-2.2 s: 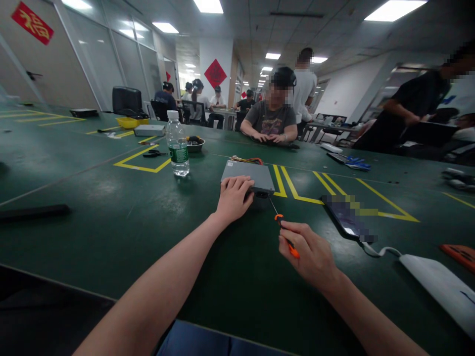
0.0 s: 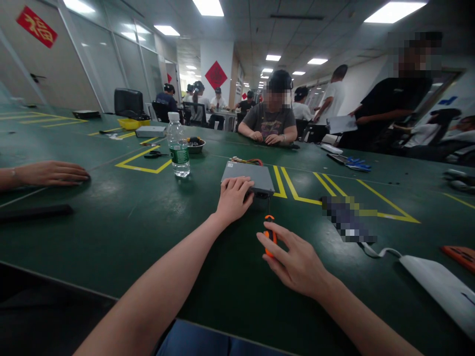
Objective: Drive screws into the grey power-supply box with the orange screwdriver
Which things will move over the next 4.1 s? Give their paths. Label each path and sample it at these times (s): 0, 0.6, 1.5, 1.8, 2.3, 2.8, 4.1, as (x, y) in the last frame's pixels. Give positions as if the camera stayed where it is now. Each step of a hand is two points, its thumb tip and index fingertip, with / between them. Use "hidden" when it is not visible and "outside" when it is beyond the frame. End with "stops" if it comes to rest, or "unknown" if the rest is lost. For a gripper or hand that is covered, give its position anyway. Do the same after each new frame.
orange and black screwdriver: (270, 229) (271, 230) (276, 228) (277, 226) (274, 227) (273, 229) (281, 229)
right hand: (271, 258)/(264, 240) (271, 255)/(266, 239) (274, 249)/(270, 244) (276, 245)/(270, 238) (275, 248)/(269, 239) (274, 253)/(267, 238) (285, 237)/(286, 242)

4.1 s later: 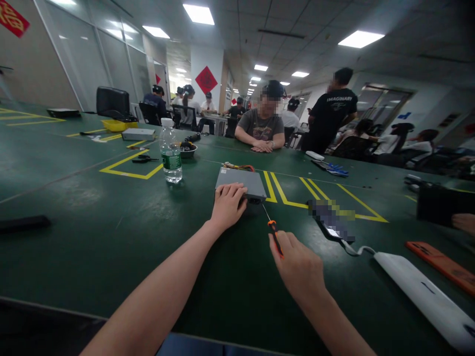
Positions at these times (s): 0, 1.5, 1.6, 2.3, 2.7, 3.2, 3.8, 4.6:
orange and black screwdriver: (275, 234) (270, 237) (267, 239) (258, 236) (253, 235) (254, 230) stops
left hand: (248, 203)/(251, 194) (247, 203)/(251, 195) (247, 203)/(251, 195) (248, 202)/(251, 194) (250, 208)/(252, 205) (250, 206)/(251, 206) (248, 202)/(252, 192) (248, 202)/(253, 193)
right hand: (278, 242)/(279, 246) (269, 230)/(267, 237) (266, 232)/(264, 239) (256, 230)/(258, 236) (257, 231)/(252, 234) (266, 265)/(252, 247) (255, 258)/(245, 247) (250, 258)/(250, 247)

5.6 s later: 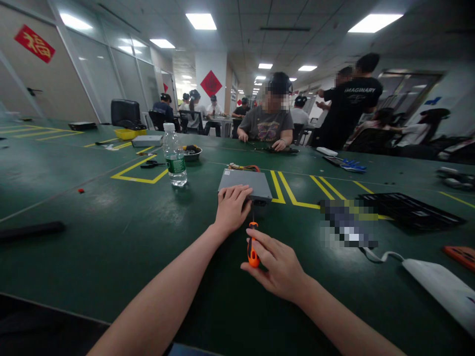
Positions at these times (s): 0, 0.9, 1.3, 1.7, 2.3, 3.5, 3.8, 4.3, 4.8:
orange and black screwdriver: (253, 235) (253, 234) (253, 235) (256, 235) (281, 237) (275, 239) (273, 237) stops
right hand: (249, 269)/(251, 250) (250, 268)/(250, 248) (251, 268)/(250, 244) (251, 265)/(252, 244) (282, 262)/(276, 248) (277, 275)/(275, 249) (274, 269)/(274, 252) stops

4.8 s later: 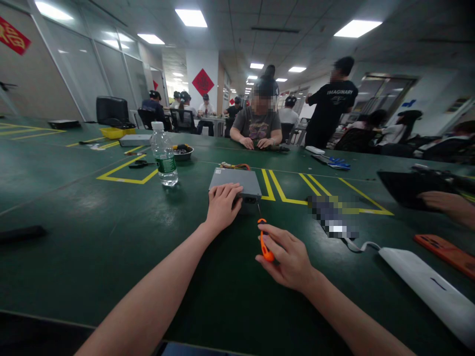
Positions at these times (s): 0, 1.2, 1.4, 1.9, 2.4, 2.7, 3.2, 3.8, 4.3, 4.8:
orange and black screwdriver: (263, 230) (262, 233) (259, 231) (256, 231) (261, 232) (263, 232) (263, 233) (259, 236) (254, 232) (243, 234)
right hand: (264, 260)/(262, 245) (263, 265)/(263, 243) (261, 264)/(256, 244) (259, 263)/(252, 244) (261, 261)/(256, 242) (263, 263)/(259, 242) (260, 266)/(263, 243) (259, 258)/(261, 250) (256, 253)/(255, 245) (242, 269)/(237, 246)

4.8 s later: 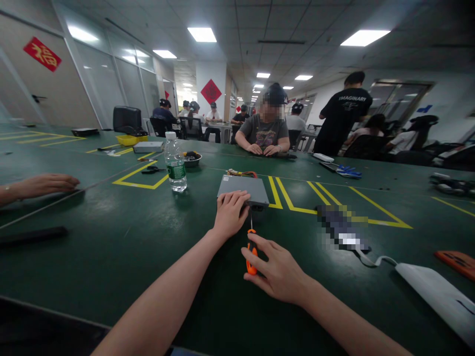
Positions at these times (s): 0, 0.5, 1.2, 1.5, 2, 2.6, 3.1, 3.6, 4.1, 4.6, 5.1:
orange and black screwdriver: (252, 242) (258, 240) (259, 237) (255, 241) (254, 240) (252, 238) (258, 239) (259, 235) (259, 241) (262, 241) (264, 238)
right hand: (250, 279)/(245, 255) (260, 271)/(251, 248) (265, 267)/(254, 250) (256, 275)/(251, 253) (255, 276)/(254, 258) (256, 267)/(251, 251) (260, 258)/(254, 256) (256, 258)/(257, 248) (259, 254)/(250, 251) (262, 248)/(250, 246) (263, 249)/(255, 248)

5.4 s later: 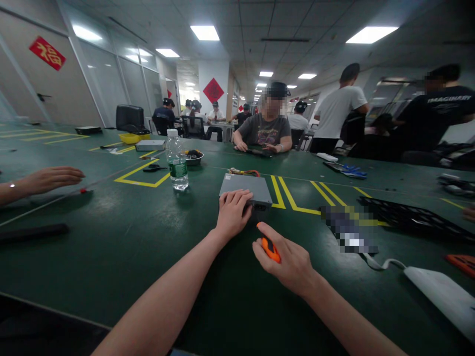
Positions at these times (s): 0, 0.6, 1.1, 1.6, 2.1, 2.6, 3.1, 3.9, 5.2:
orange and black screwdriver: (265, 238) (264, 237) (260, 240) (261, 242) (261, 241) (261, 238) (272, 240) (282, 240) (278, 242)
right hand: (266, 249)/(257, 248) (265, 249)/(256, 248) (261, 254)/(255, 254) (263, 252)/(255, 251) (264, 251)/(257, 251) (263, 251)/(257, 249) (276, 252)/(272, 250) (286, 249)/(283, 249) (279, 265)/(276, 251)

